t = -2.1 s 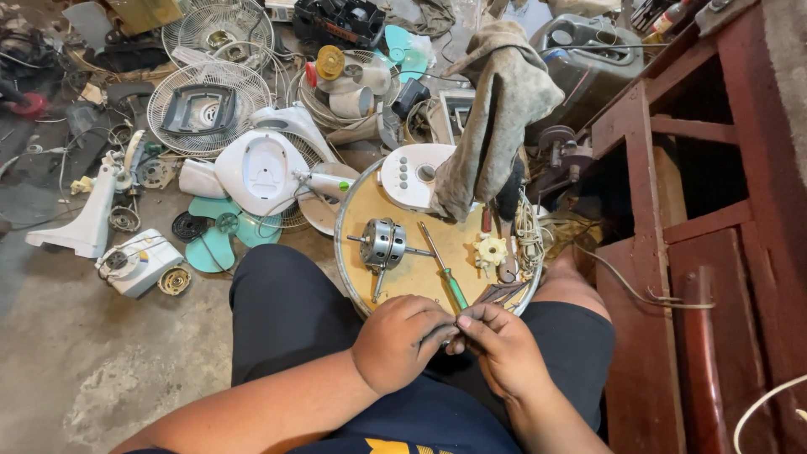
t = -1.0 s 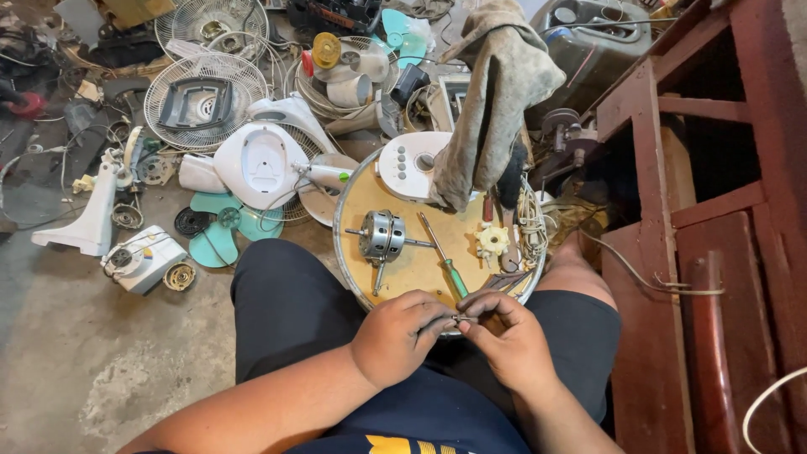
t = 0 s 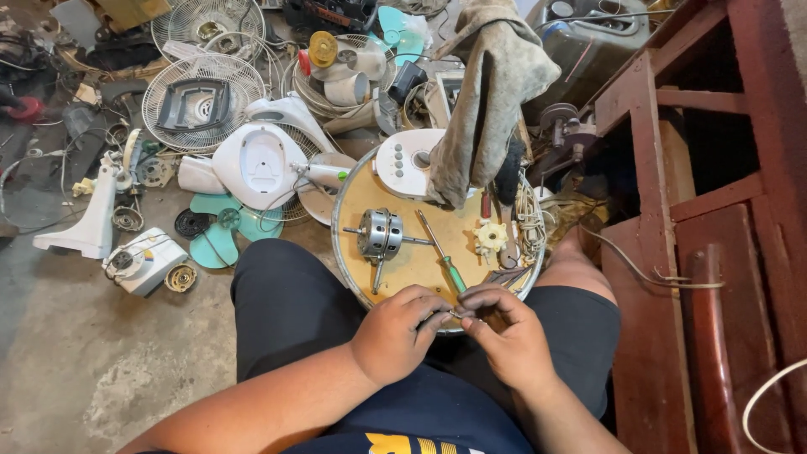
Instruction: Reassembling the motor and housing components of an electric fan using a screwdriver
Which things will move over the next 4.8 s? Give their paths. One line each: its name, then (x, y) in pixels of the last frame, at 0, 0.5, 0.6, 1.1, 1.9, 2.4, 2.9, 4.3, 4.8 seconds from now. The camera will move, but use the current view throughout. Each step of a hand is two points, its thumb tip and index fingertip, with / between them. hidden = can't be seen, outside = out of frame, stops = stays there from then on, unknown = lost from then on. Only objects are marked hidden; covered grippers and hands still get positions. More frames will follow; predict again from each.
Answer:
left hand: (447, 316)/(449, 308) (448, 321)/(448, 312) (449, 323)/(447, 314) (446, 325)/(443, 317) (442, 320)/(440, 312) (442, 319)/(441, 313) (441, 317)/(438, 313) (444, 309)/(435, 325) (445, 312)/(436, 326)
right hand: (465, 319)/(466, 307) (459, 312)/(453, 310) (462, 320)/(466, 318) (456, 317)/(449, 308) (457, 325)/(466, 324) (453, 320)/(449, 311) (453, 323)/(451, 301) (453, 319)/(451, 309) (455, 319)/(451, 313)

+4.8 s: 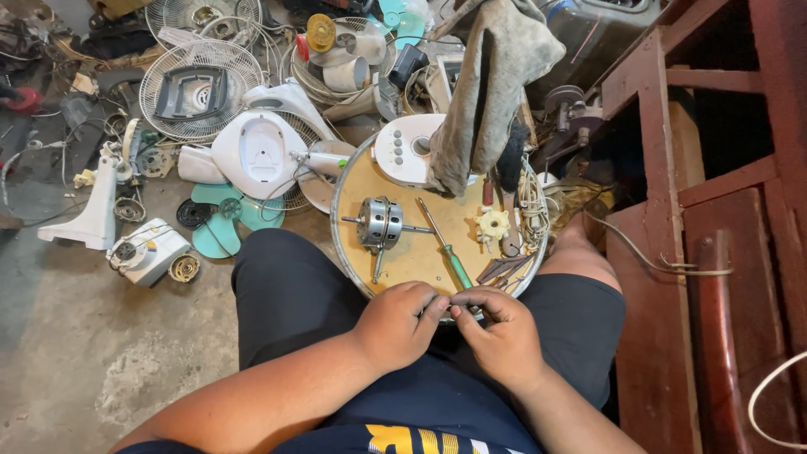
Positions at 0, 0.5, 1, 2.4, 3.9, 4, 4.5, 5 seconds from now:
small metal screw: hidden hidden hidden (454, 306) (418, 294) (418, 294) (421, 301) (424, 308)
left hand: (444, 301)/(436, 315) (442, 300)/(438, 313) (448, 308)/(441, 321) (448, 310)/(446, 321) (416, 298)/(410, 288) (415, 296)/(410, 287) (417, 285)/(412, 275) (402, 256)/(370, 216)
right hand: (455, 308)/(451, 302) (454, 308)/(451, 301) (457, 307)/(457, 297) (463, 307)/(463, 300) (446, 296)/(443, 291) stops

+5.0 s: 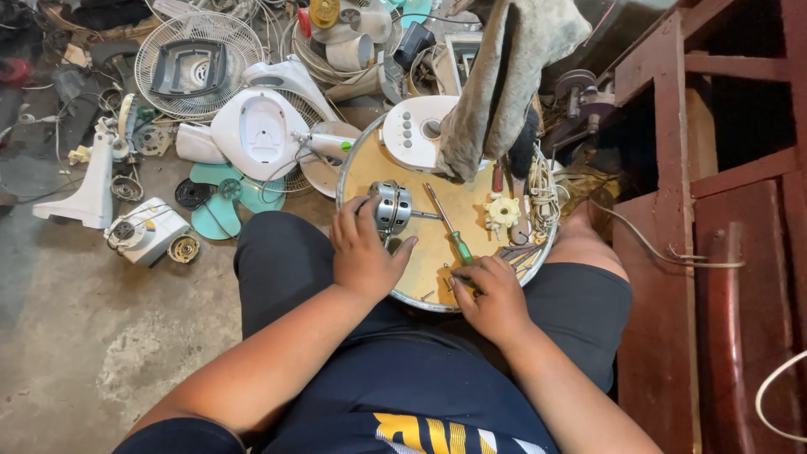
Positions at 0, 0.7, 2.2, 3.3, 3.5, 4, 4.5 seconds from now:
silver fan motor with shaft: (390, 208) (388, 206) (391, 209) (393, 210) (398, 215) (397, 217) (403, 218)
left hand: (408, 241)/(377, 200) (397, 229)/(371, 192) (377, 211)/(366, 197) (392, 214)/(371, 198) (403, 226)/(379, 199) (402, 228)/(382, 198) (408, 218)/(385, 205)
right hand: (451, 279)/(452, 273) (433, 284)/(432, 268) (433, 271)/(429, 270) (436, 289)/(431, 282) (424, 299)/(424, 297) (416, 285)/(418, 280) (429, 247)/(428, 246)

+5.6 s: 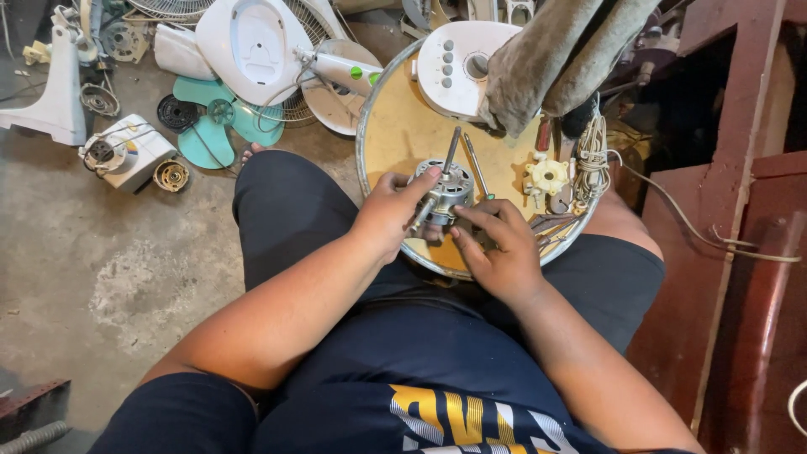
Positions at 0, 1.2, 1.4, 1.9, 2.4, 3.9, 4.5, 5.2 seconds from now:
silver fan motor with shaft: (443, 192) (443, 194) (441, 194) (432, 191) (437, 195) (445, 209) stops
small metal screw: (451, 221) hidden hidden hidden (478, 230) (464, 208) stops
left hand: (439, 167)/(420, 184) (440, 219)/(457, 193) (444, 218)/(453, 204) (446, 214)/(450, 194) (446, 214)/(444, 193) (457, 224)/(458, 199) (456, 228)/(458, 208) (458, 230)/(460, 210)
right hand: (456, 225)/(458, 208) (475, 262)/(478, 252) (476, 261)/(480, 254) (475, 248)/(482, 238) (479, 239)/(484, 233) (472, 211)/(474, 205) (471, 218)/(472, 210) (472, 221)/(475, 216)

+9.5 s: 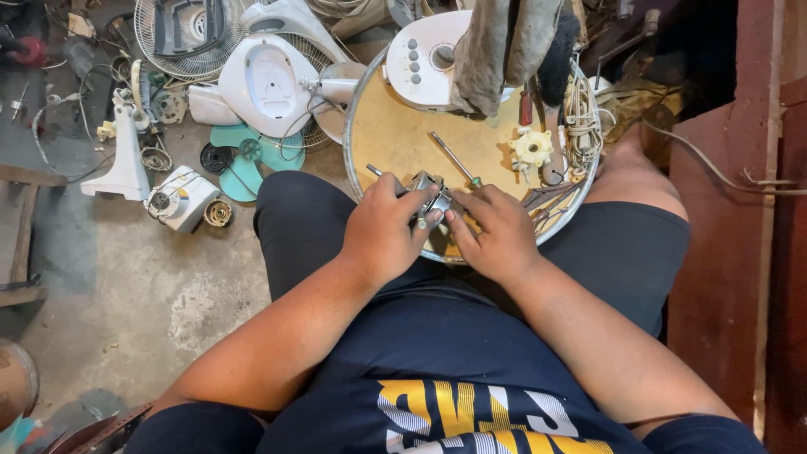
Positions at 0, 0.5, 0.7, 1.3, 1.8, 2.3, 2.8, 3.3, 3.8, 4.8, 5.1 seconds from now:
silver fan motor with shaft: (429, 199) (429, 199) (429, 200) (427, 199) (429, 194) (414, 191) (419, 199) (410, 189) (413, 200) (419, 203) (413, 195)
small metal screw: hidden hidden hidden hidden hidden hidden (472, 215) (471, 202) (441, 200) (438, 210) hidden
left hand: (435, 215)/(432, 194) (433, 212)/(432, 191) (431, 214)/(431, 192) (434, 213)/(431, 191) (433, 230)/(411, 173) (420, 213)/(410, 169) (411, 227)/(393, 183) (413, 210)/(410, 180) (416, 215)/(428, 209) (421, 221)/(430, 218) (418, 217)/(431, 196)
right hand: (451, 212)/(452, 197) (445, 223)/(461, 189) (439, 229)/(459, 186) (465, 224)/(469, 205) (493, 210)/(485, 194) (465, 241)/(475, 236) (473, 218)/(482, 211) (476, 203)/(472, 198) (444, 196)/(453, 189) (445, 209)/(441, 204) (466, 211)/(453, 196)

